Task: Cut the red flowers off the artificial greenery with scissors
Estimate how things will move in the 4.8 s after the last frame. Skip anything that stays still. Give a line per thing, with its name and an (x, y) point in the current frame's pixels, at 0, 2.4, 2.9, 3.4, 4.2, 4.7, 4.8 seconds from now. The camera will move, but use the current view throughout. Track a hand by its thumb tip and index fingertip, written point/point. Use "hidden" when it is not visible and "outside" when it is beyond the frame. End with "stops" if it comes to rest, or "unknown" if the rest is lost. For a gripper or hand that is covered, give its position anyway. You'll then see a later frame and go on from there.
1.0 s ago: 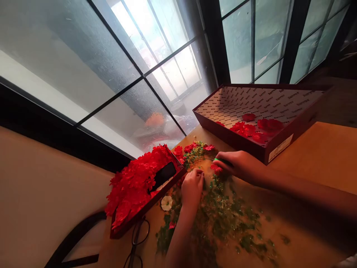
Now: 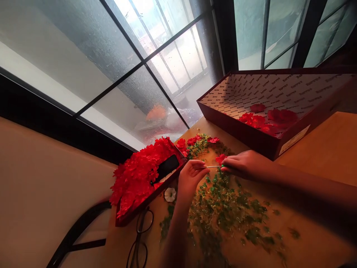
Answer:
green-handled awl tool: (221, 166) hidden (219, 167) (222, 155) (222, 155) (224, 153) (228, 148)
red fabric flower: hidden hidden hidden (198, 185) (207, 172) stops
left hand: (210, 171)/(205, 166) (125, 201)/(122, 196) (133, 179)/(130, 171) (196, 169)/(196, 165) (204, 172)/(207, 172) (210, 171)/(209, 165) (207, 170)/(206, 166)

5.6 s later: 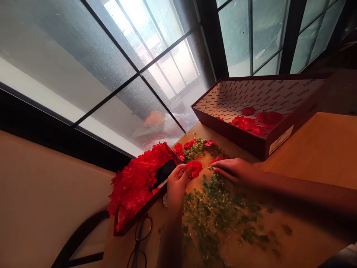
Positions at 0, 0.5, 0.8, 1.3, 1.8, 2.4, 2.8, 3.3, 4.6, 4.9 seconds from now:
green-handled awl tool: (213, 168) (213, 167) (214, 168) (213, 171) (215, 169) (217, 167) (218, 166) (218, 166) (214, 180) (212, 177)
red fabric flower: (194, 169) (204, 168) (203, 170) (208, 172) (210, 171) (211, 167) (211, 166) (211, 166) (217, 182) (206, 179)
left hand: (192, 167)/(191, 167) (202, 168)/(205, 165) (194, 169)/(195, 164) (206, 175)/(205, 173) (196, 172)/(194, 161) (195, 170)/(194, 170) (190, 167)/(192, 165) (193, 170)/(193, 167) (215, 186)/(213, 185) (204, 181)/(203, 178)
right hand: (217, 172)/(209, 170) (216, 170)/(211, 169) (216, 172)/(212, 169) (215, 175)/(214, 173) (214, 170)/(211, 173) (214, 170)/(212, 171) (214, 168)/(213, 169) (216, 169)/(212, 169) (220, 188)/(220, 189) (212, 181)/(213, 184)

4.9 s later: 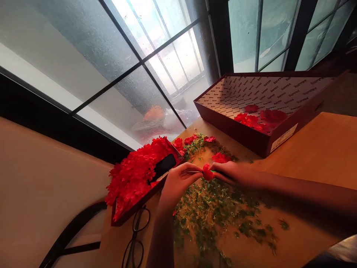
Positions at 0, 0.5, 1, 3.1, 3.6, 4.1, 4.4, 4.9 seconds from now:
green-handled awl tool: (213, 172) (217, 171) (217, 174) hidden hidden (302, 176) (290, 181) (230, 167)
red fabric flower: (208, 173) (209, 172) (214, 176) hidden hidden (221, 112) stops
left hand: (205, 175)/(204, 172) (206, 175)/(203, 173) (212, 178)/(210, 176) (196, 170)/(198, 172) (195, 171)/(198, 170) (205, 154)/(208, 153) (212, 149)/(215, 145) (200, 166)/(195, 159)
right hand: (213, 176)/(213, 178) (215, 177)/(210, 173) (220, 179)/(215, 179) unknown

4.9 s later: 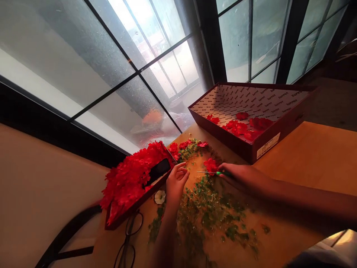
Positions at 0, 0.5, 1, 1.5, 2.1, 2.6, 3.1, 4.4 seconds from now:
green-handled awl tool: (218, 173) (207, 176) (207, 176) (208, 174) (209, 186) (208, 174) (212, 160) (213, 156)
left hand: (191, 172)/(187, 164) (188, 175)/(186, 169) (190, 177)/(189, 172) (187, 174)/(189, 172) (207, 185)/(203, 173) (176, 183)/(178, 180) (167, 180)/(172, 176) (98, 216)/(97, 213)
right hand: (222, 176)/(220, 175) (210, 179)/(209, 178) (210, 180)/(208, 179) (210, 178)/(209, 177) (211, 189)/(207, 185) (211, 177)/(208, 175) (213, 164)/(212, 162) (216, 160)/(214, 160)

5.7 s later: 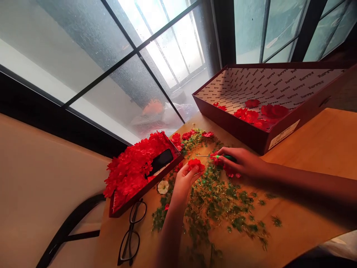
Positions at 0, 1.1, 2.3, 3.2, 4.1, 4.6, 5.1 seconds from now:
green-handled awl tool: (218, 156) (238, 140) (223, 159) (224, 166) stops
red fabric flower: (195, 166) (232, 135) (217, 158) (218, 167) (219, 163) (217, 163) (218, 166)
left hand: (198, 166)/(199, 163) (218, 167)/(214, 160) (212, 163)/(214, 156) (214, 169)/(214, 167) (204, 170)/(202, 158) (201, 177)/(203, 176) (197, 167)/(198, 165)
right hand: (220, 160)/(217, 161) (239, 139)/(234, 144) (222, 161)/(217, 162) (222, 170)/(218, 172) (221, 166)/(217, 168) (221, 168)/(216, 169) (221, 171)/(218, 172)

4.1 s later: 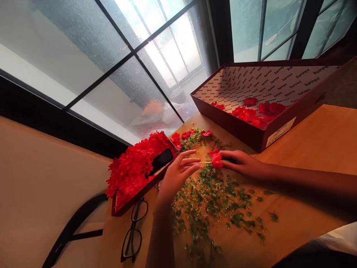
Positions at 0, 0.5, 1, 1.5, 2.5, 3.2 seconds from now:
left hand: (201, 169)/(200, 157) (200, 176)/(202, 175) (195, 166)/(196, 164) (192, 166)/(192, 165) (195, 165)/(196, 164) (200, 167)/(199, 165)

